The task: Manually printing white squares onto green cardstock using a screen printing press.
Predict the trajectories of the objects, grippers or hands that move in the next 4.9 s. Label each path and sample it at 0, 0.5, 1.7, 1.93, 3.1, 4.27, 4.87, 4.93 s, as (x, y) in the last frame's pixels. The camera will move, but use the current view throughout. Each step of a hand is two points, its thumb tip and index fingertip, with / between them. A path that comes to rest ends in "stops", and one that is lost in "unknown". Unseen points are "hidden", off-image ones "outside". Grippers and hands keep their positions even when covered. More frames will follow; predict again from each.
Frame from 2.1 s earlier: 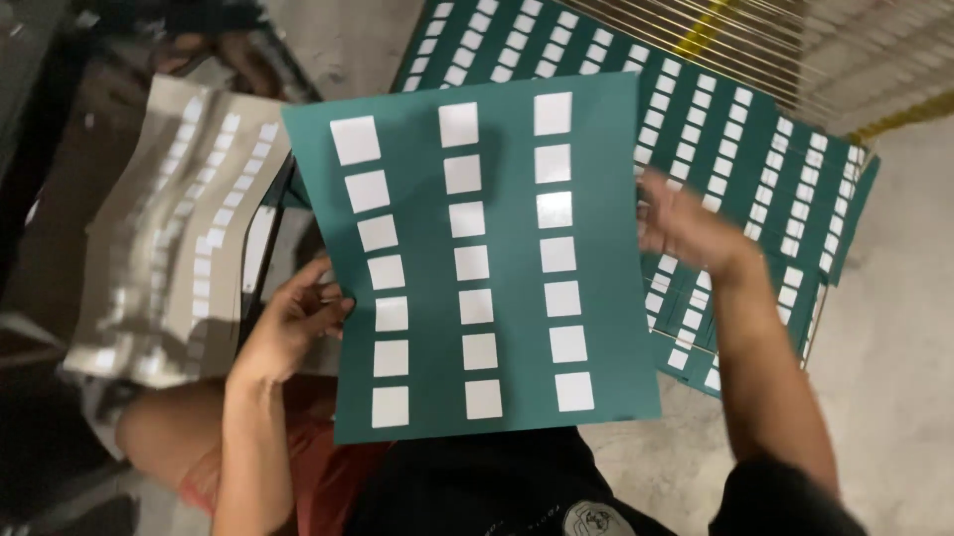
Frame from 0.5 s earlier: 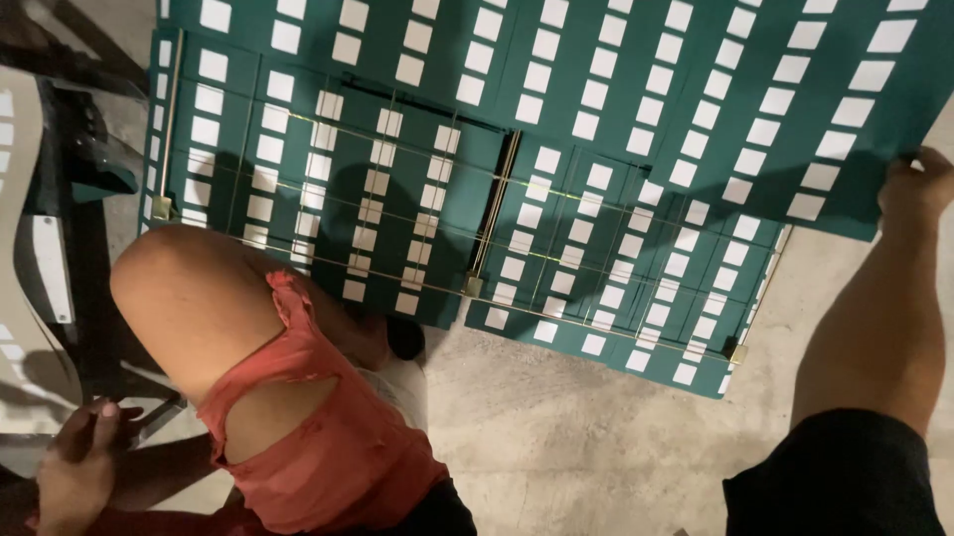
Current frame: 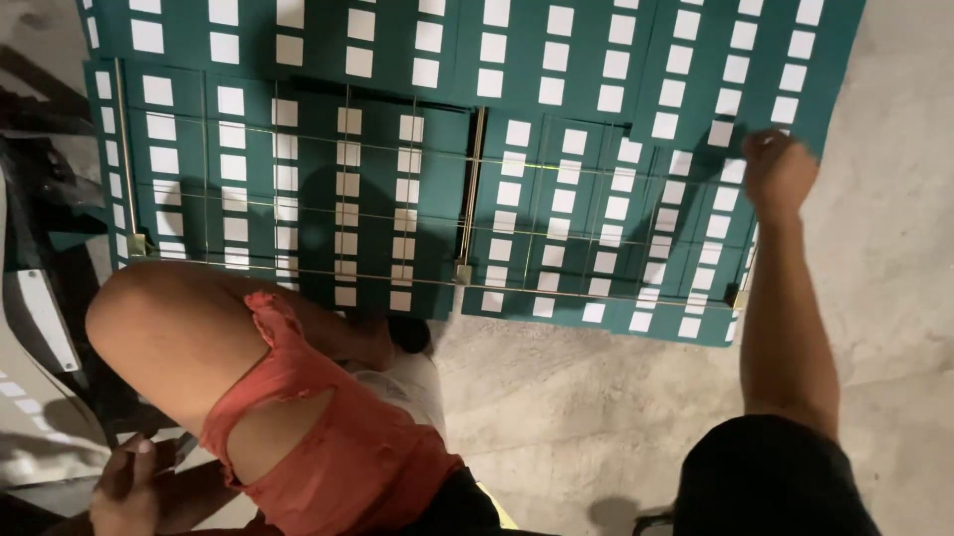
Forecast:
green cardstock sheet with white squares: hidden hidden outside outside hidden hidden (61, 462) (60, 488)
left hand: (144, 446)/(145, 443) (139, 435)/(149, 431) (231, 355)/(160, 352) (212, 361)/(134, 363) (237, 397)/(164, 402) (223, 394)/(170, 388) outside outside
right hand: (755, 138)/(755, 141) (720, 160)/(719, 153) (123, 404)/(132, 390) (132, 373)/(149, 362) outside unknown

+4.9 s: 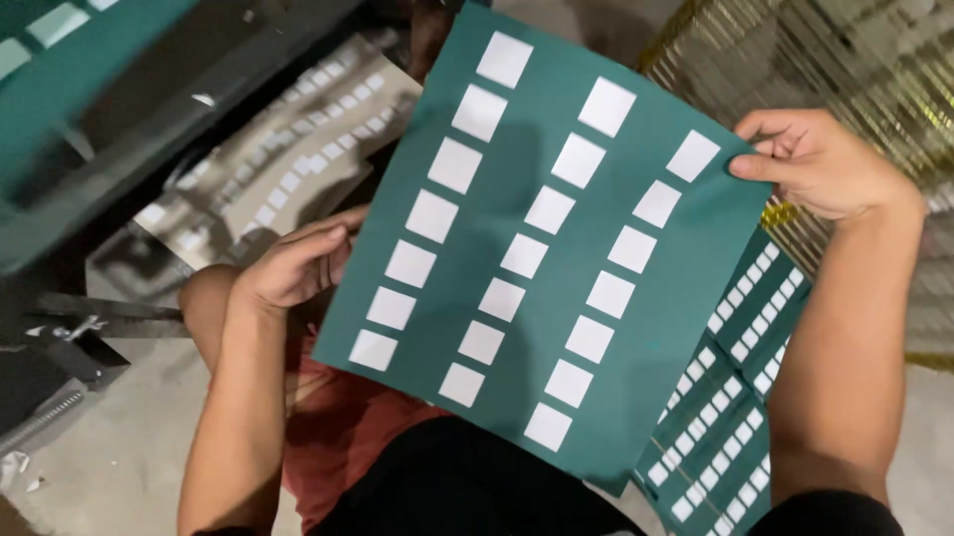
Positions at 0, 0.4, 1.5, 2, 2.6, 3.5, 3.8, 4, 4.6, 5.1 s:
green cardstock sheet with white squares: (534, 250) (547, 254) (653, 228) (553, 210) (526, 217) (531, 210) (530, 212) (532, 210) (528, 193) (528, 193)
left hand: (332, 221)/(375, 214) (408, 257)/(425, 219) (353, 225)/(357, 201) (314, 243)/(319, 234) (312, 245)/(317, 238) (314, 248)/(320, 242) (315, 246)/(320, 241) (316, 245)/(321, 240) (342, 250)/(341, 239) (384, 282)/(363, 256)
right hand: (736, 165)/(725, 153) (715, 191)/(702, 183) (694, 308)/(704, 302) (584, 281)/(596, 277) (561, 272)/(568, 279) (565, 267)/(568, 271) (566, 270)/(567, 275) (566, 270)/(565, 276) (502, 204)/(507, 198) (397, 267)/(395, 220)

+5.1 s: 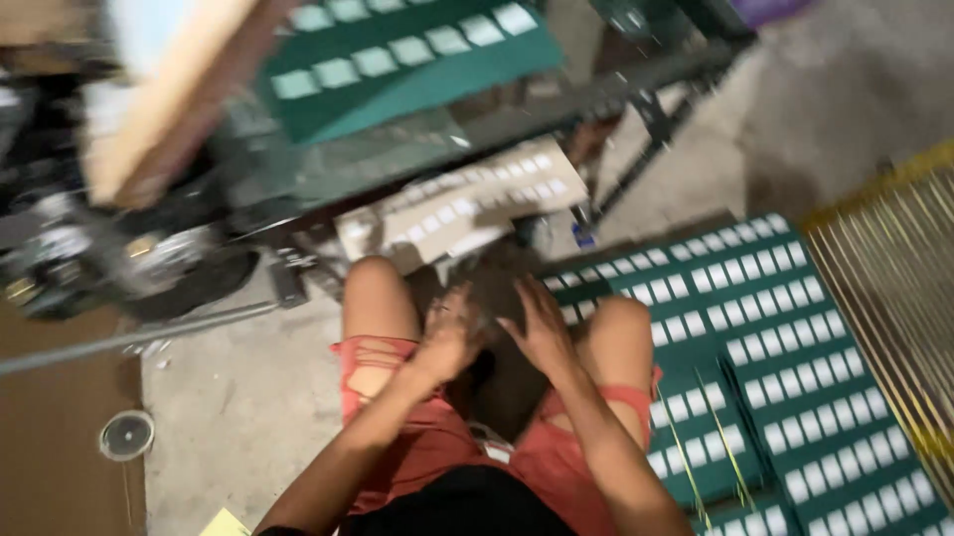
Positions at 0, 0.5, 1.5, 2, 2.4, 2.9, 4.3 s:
left hand: (486, 331)/(478, 301) (497, 337)/(486, 299) (496, 333)/(487, 291) (498, 341)/(484, 296) (500, 339)/(485, 295) stops
right hand: (503, 323)/(519, 282) (502, 319)/(503, 283) (494, 317)/(492, 283) (498, 316)/(501, 280) (504, 314)/(511, 279) (506, 316)/(511, 281) (598, 155)/(605, 139)

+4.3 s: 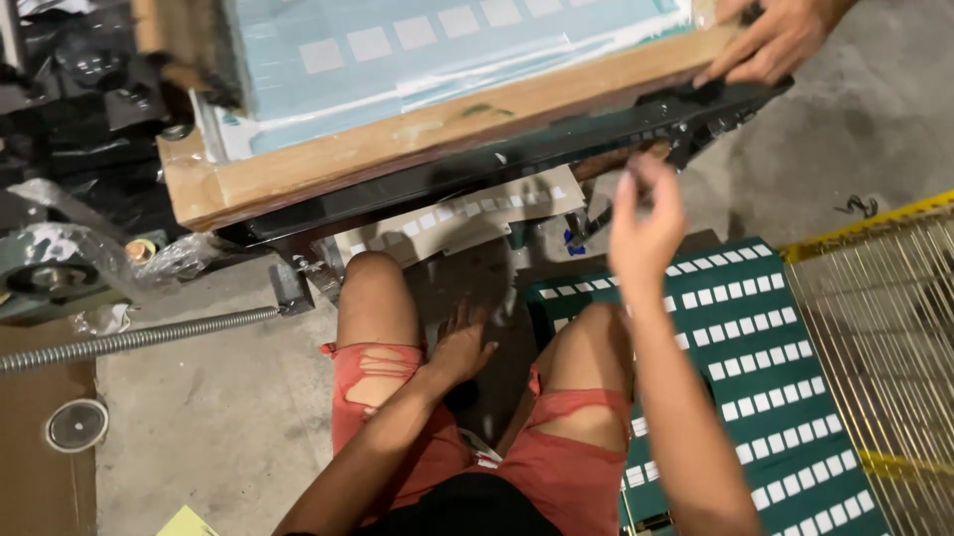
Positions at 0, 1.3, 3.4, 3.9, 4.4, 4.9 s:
green cardstock sheet with white squares: hidden (463, 58) (707, 344) (689, 325) (704, 332) (695, 336)
left hand: (494, 346)/(485, 301) (499, 339)/(486, 293) (555, 279)/(581, 267) (538, 286)/(565, 273) (541, 320)/(569, 281) (531, 330)/(558, 286)
right hand: (627, 177)/(636, 162) outside unknown

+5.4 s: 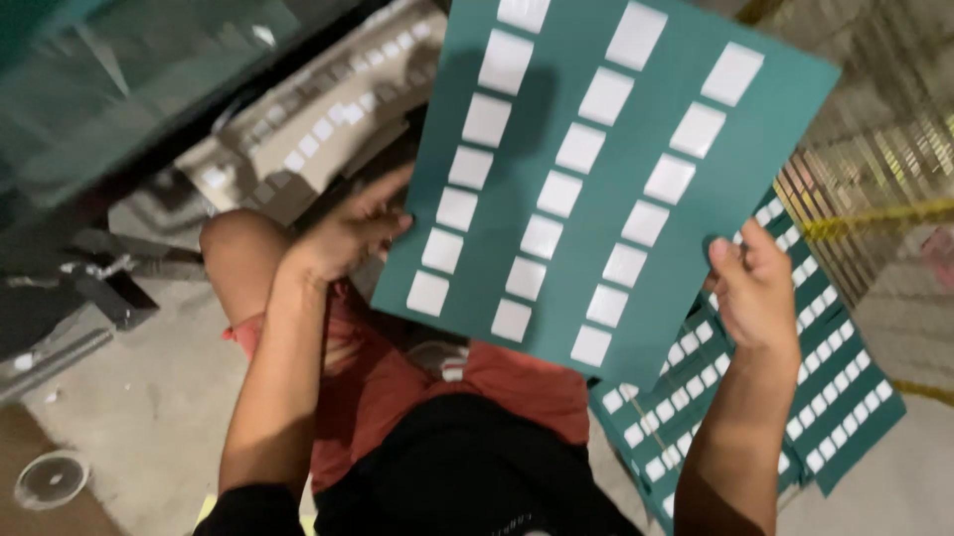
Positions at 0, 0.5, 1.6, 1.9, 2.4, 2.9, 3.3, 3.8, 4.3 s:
green cardstock sheet with white squares: (581, 171) (578, 176) (667, 321) (604, 295) (582, 290) (577, 282) stops
left hand: (410, 225)/(424, 169) (406, 207)/(420, 144) (382, 221)/(386, 212) (371, 220)/(374, 215) (373, 222)/(376, 219) (367, 225)/(370, 224) stops
right hand: (716, 241)/(713, 205) (716, 252)/(703, 225) (686, 401)/(692, 391) (631, 366)/(637, 358) (615, 350)/(616, 351) (612, 343)/(615, 348) (618, 341)/(626, 342) stops

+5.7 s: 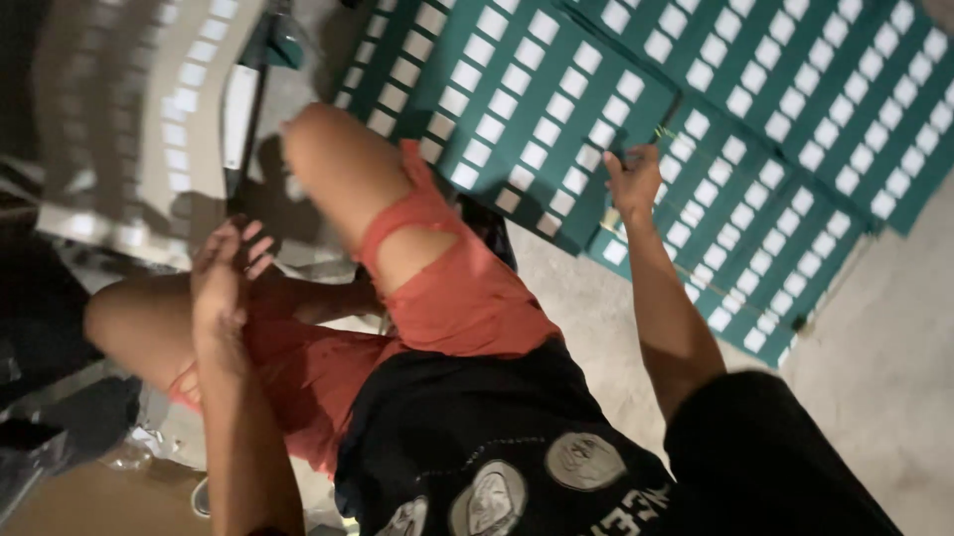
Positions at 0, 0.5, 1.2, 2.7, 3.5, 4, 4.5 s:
left hand: (228, 228)/(239, 216) (255, 245)/(224, 222) (295, 245)/(238, 229) (286, 248)/(227, 230) (287, 234)/(225, 216) (286, 232)/(223, 217) (280, 233)/(216, 215)
right hand: (601, 156)/(627, 149) (246, 224)/(218, 170) (258, 253)/(229, 215) (239, 247)/(215, 216) outside outside outside

